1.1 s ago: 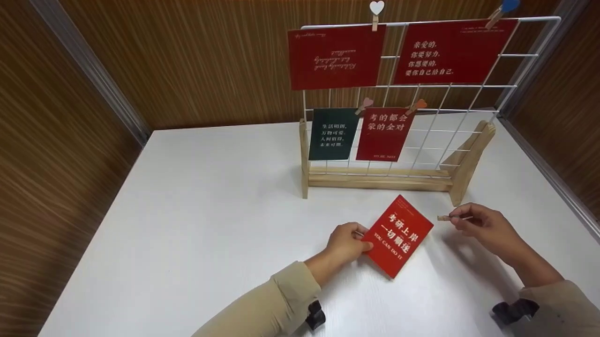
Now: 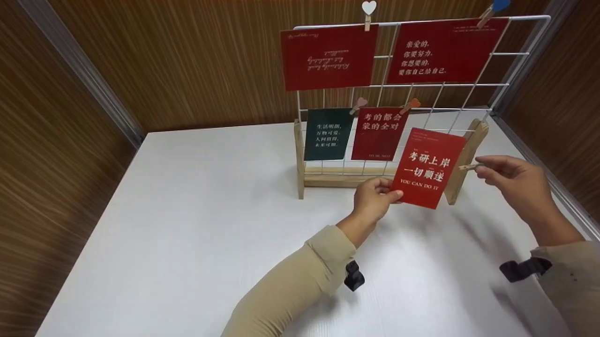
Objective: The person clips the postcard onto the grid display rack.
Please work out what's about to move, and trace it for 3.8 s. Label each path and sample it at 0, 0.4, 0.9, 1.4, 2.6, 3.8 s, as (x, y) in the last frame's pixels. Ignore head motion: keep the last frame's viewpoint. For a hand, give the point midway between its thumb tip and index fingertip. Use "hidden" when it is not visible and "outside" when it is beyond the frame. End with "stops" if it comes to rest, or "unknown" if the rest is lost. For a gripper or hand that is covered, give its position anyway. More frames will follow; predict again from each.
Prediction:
red postcard reading "YOU CAN DO IT": (427, 168) (429, 156) (433, 144) (434, 140) (429, 140) (427, 138)
small wooden clothespin: (470, 167) (476, 150) (483, 127) (478, 107) (443, 104) (438, 107)
left hand: (404, 187) (406, 175) (410, 166) (411, 161) (407, 161) (404, 160)
right hand: (481, 164) (488, 148) (495, 124) (492, 103) (456, 96) (451, 101)

